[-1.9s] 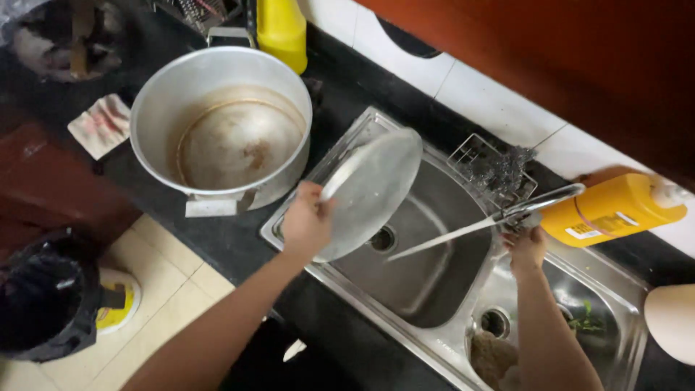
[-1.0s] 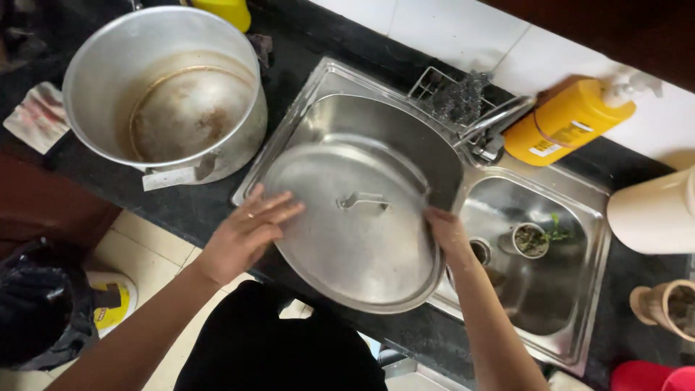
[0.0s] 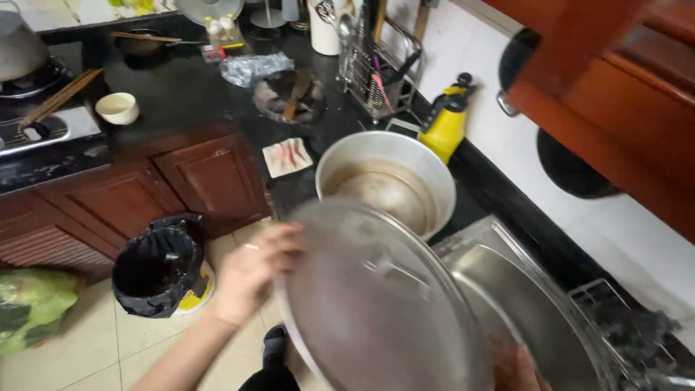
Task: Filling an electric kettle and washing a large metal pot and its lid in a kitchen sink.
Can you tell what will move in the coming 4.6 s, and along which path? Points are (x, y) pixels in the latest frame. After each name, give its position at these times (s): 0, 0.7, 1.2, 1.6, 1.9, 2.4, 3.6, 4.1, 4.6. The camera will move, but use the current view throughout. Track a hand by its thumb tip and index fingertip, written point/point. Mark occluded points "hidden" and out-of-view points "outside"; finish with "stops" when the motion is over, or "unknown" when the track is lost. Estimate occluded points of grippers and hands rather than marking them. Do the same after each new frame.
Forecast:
round metal pot lid: (380, 304) (269, 110) (324, 134) (330, 138) (330, 138) hidden hidden hidden hidden
large aluminium pot: (386, 182) (386, 182) (377, 183) (390, 216) (430, 280) (500, 318) (477, 326) stops
chrome faucet handle: (644, 390) (644, 390) (644, 390) (644, 390) (644, 390) (644, 390) outside (620, 369) (620, 369)
left hand: (285, 264)/(294, 269) (225, 82)/(230, 84) (282, 126)/(285, 129) (335, 143)/(341, 137) (400, 193)/(400, 195) (457, 249)/(464, 244) (456, 314)/(453, 286) (485, 342)/(494, 348) (433, 332)/(434, 331)
right hand: (523, 341)/(496, 334) (403, 239)/(397, 241) (366, 242)/(383, 253) (408, 288)/(429, 293) outside/(496, 364) outside outside (523, 340)/(507, 335) (497, 312)/(495, 313)

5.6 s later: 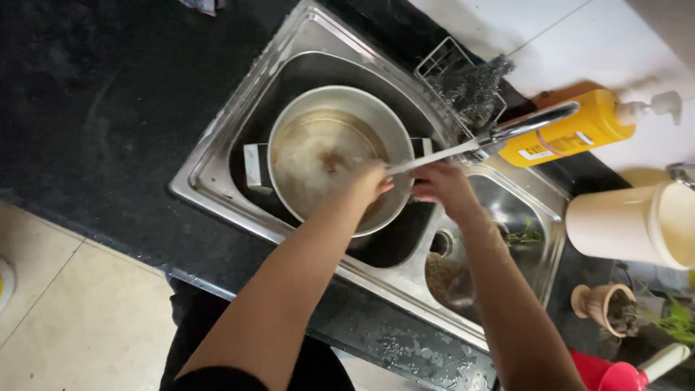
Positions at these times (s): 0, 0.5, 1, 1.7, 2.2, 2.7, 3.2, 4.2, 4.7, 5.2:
steel wool scourer: (469, 95) (469, 95) (469, 95) (390, 145) (346, 173) hidden hidden (341, 120) (364, 114) (343, 115)
left hand: (381, 166)/(375, 164) (388, 168)/(384, 165) (279, 175)/(253, 140) (277, 169)/(265, 138) (268, 158)/(268, 130) (275, 151)/(271, 128) (273, 149)/(273, 129) (273, 155)/(275, 130) (278, 157)/(281, 133) (273, 161)/(277, 133)
right hand: (425, 167)/(425, 164) (485, 151)/(486, 142) (476, 140)/(491, 137) (492, 149)/(532, 132) (352, 180)/(350, 164) (290, 191)/(290, 184) (318, 196)/(321, 182) (336, 138)/(341, 137) (373, 132)/(364, 124) (359, 238)/(349, 226)

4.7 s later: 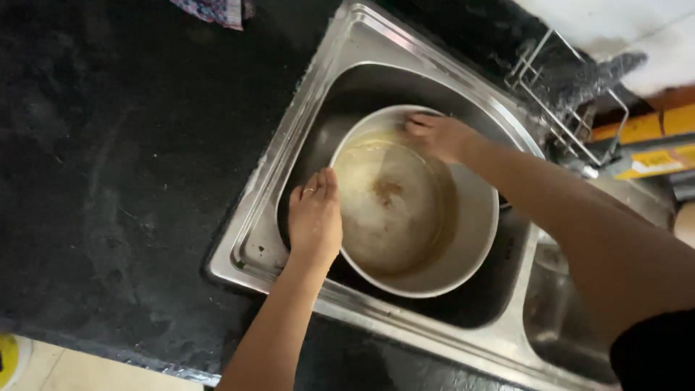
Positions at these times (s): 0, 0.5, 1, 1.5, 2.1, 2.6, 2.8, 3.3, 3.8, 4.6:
steel wool scourer: (410, 126) (390, 132) (367, 139) (337, 148) (373, 116) (469, 159) (507, 176) (499, 157) (526, 168) (573, 186)
chrome faucet handle: (581, 165) (581, 165) (581, 165) (581, 165) (581, 165) (581, 165) (581, 165) (581, 165) (581, 165) (598, 168)
left hand: (330, 202)/(329, 172) (324, 209)/(325, 172) (330, 217)/(326, 178) (319, 232)/(315, 200) (323, 240)/(316, 205) (330, 241)/(320, 208) (336, 244)/(322, 205) (326, 246)/(324, 206) (327, 244)/(323, 202) (466, 205)/(465, 201)
right hand: (426, 148)/(413, 139) (423, 277)/(405, 262) (444, 262)/(442, 257) (354, 157)/(339, 138) (387, 134)/(374, 113) (490, 218)/(495, 216) (504, 194)/(512, 175) (503, 172)/(503, 170) (508, 182)/(509, 185) (589, 163)/(583, 167)

